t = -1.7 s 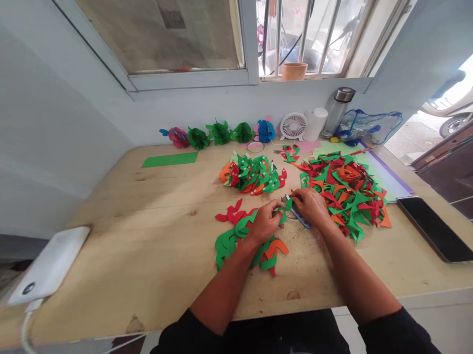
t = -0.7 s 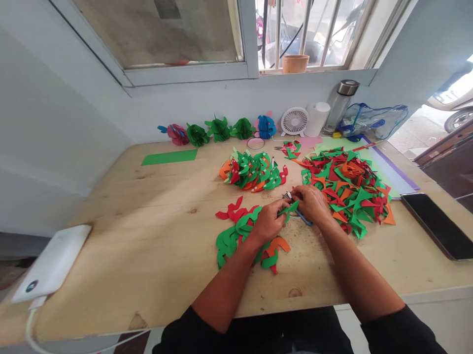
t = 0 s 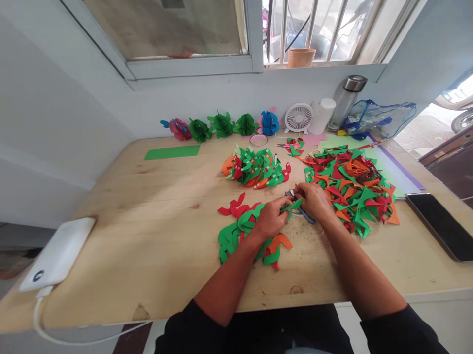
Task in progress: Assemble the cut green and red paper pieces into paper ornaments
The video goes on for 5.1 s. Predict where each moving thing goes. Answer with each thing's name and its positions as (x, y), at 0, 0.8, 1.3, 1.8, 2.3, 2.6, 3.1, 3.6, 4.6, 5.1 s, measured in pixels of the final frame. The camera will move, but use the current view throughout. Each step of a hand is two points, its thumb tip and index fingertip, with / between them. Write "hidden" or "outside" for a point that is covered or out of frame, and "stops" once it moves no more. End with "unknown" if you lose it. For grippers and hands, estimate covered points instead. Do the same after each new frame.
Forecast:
curved green paper piece: (293, 206) (294, 205) (294, 205) (295, 205) (296, 205) (296, 206) (287, 198) (283, 199) (279, 195) (280, 196)
left hand: (290, 213)/(296, 209) (290, 212)/(296, 209) (289, 212)/(296, 208) (288, 213)/(297, 209) (288, 214)/(298, 208) (287, 214)/(298, 209) (284, 205)/(290, 200) (282, 206)/(287, 195) (284, 198)/(283, 189) (281, 199)/(284, 192)
right hand: (298, 196)/(295, 196) (298, 194)/(295, 195) (299, 194)/(297, 196) (299, 195)/(298, 197) (298, 195)/(298, 198) (298, 196)/(298, 199) (300, 180)/(300, 181) (290, 191)/(292, 174) (288, 192)/(284, 192) (287, 191)/(286, 194)

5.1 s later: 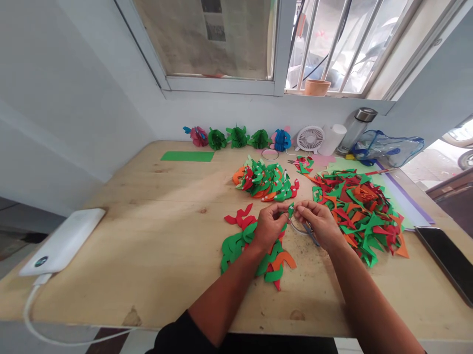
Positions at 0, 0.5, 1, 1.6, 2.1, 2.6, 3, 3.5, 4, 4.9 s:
left hand: (290, 215)/(293, 208) (289, 215)/(294, 209) (289, 218)/(295, 211) (286, 214)/(290, 208) (292, 221)/(298, 218) (299, 233)/(306, 233) (298, 233)/(306, 233) (298, 233)/(305, 233) (290, 210)/(291, 209) (298, 218)/(295, 214)
right hand: (298, 207)/(295, 211) (296, 208)/(296, 214) (296, 212)/(296, 214) (298, 210)/(298, 207) (305, 207)/(301, 207) (305, 209)/(301, 209) (303, 209)/(302, 210) (305, 208)/(304, 212) (306, 203)/(306, 206) (299, 207)/(300, 210)

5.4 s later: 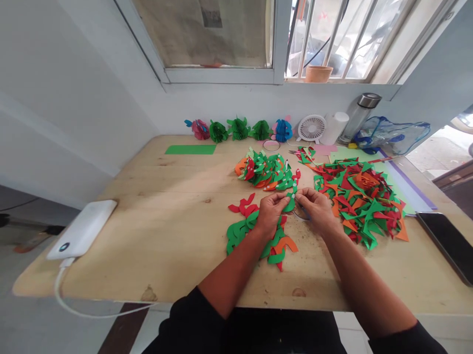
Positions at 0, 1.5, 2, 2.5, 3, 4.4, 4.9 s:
curved green paper piece: (290, 202) (292, 198) (291, 198) (291, 198) (292, 201) (300, 197) (292, 195)
left hand: (293, 198)/(291, 197) (296, 201)/(292, 197) (294, 200)/(290, 195) (292, 199)/(289, 194) (296, 201)/(292, 200) (296, 206)/(297, 207) (290, 200)/(294, 198)
right hand: (295, 195)/(297, 198) (295, 196)/(296, 200) (295, 198)/(295, 201) (297, 194)/(299, 197) (297, 196)/(297, 199) (306, 190)/(306, 191) (297, 197)/(296, 200)

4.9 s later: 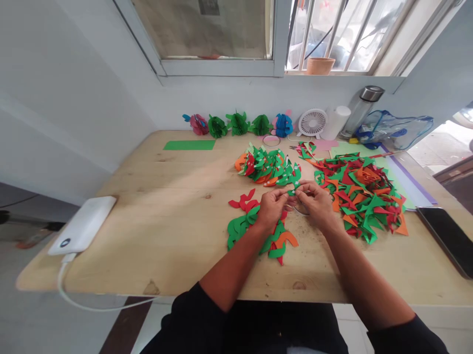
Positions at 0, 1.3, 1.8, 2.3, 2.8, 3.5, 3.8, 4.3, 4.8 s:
curved green paper piece: (293, 190) (293, 189) (291, 191) (294, 191) (295, 193) (284, 195) (284, 195) (282, 200) (284, 199)
left hand: (291, 196)/(295, 193) (294, 197)/(298, 194) (292, 195)/(294, 194) (294, 193)/(294, 195) (295, 193)/(295, 198) (290, 192)/(282, 184) (289, 192)/(284, 188) (282, 192)/(280, 186) (290, 196)/(290, 193)
right hand: (298, 192)/(297, 195) (295, 194)/(294, 197) (296, 193)/(292, 193) (302, 188)/(299, 195) (301, 190)/(301, 196) (292, 197)/(292, 203) (289, 199)/(289, 205) (311, 190)/(308, 192) (303, 205)/(307, 202)

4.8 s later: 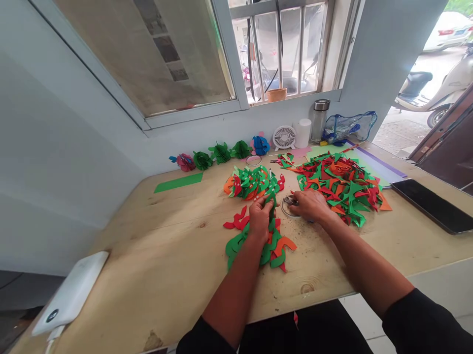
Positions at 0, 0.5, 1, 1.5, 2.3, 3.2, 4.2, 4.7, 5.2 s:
curved green paper piece: (271, 204) (293, 222) (295, 221) (280, 206) (277, 205) (276, 204) (277, 217) (285, 220) (274, 222)
roll of white double-sided tape: (291, 206) (295, 205) (294, 205) (290, 191) (289, 192) (288, 193) (290, 203) (291, 207) (287, 216)
blue thread snips: (299, 209) (306, 193) (307, 190) (312, 182) (308, 190) (318, 188) (310, 176) (308, 179) (303, 180)
left hand: (275, 199)/(276, 197) (289, 223)/(301, 216) (291, 219)/(298, 219) (284, 204)/(284, 203) (284, 200)/(282, 202) (283, 201)/(283, 203) (286, 201)/(287, 201) (293, 207)/(292, 192) (288, 209)/(288, 204)
right hand: (293, 206)/(296, 203) (299, 180)/(301, 185) (302, 174)/(302, 178) (310, 169)/(308, 172) (298, 179)/(298, 180) (309, 170)/(310, 173) (297, 177)/(295, 181) (294, 179)/(292, 182) (289, 183)/(287, 187)

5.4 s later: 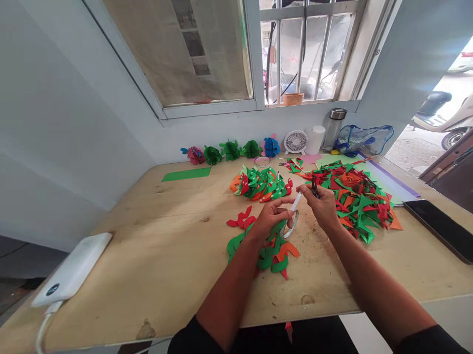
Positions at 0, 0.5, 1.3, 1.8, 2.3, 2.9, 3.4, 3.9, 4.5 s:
curved green paper piece: (279, 227) (271, 225) (269, 227) (270, 227) (270, 228) (268, 225) stops
blue thread snips: (314, 187) (314, 183) (306, 198) (305, 195) stops
left hand: (295, 213)/(297, 204) (288, 210)/(292, 199) (288, 210)/(291, 201) (288, 211)/(291, 202) (288, 211)/(291, 203) (285, 208)/(287, 200) stops
right hand: (301, 188)/(298, 194) (306, 183)/(300, 185) (300, 187)/(294, 202) (301, 188)/(296, 204) (300, 188)/(299, 204) (297, 192)/(296, 203) (297, 192)/(296, 203) (297, 192)/(297, 204) (296, 192)/(301, 204)

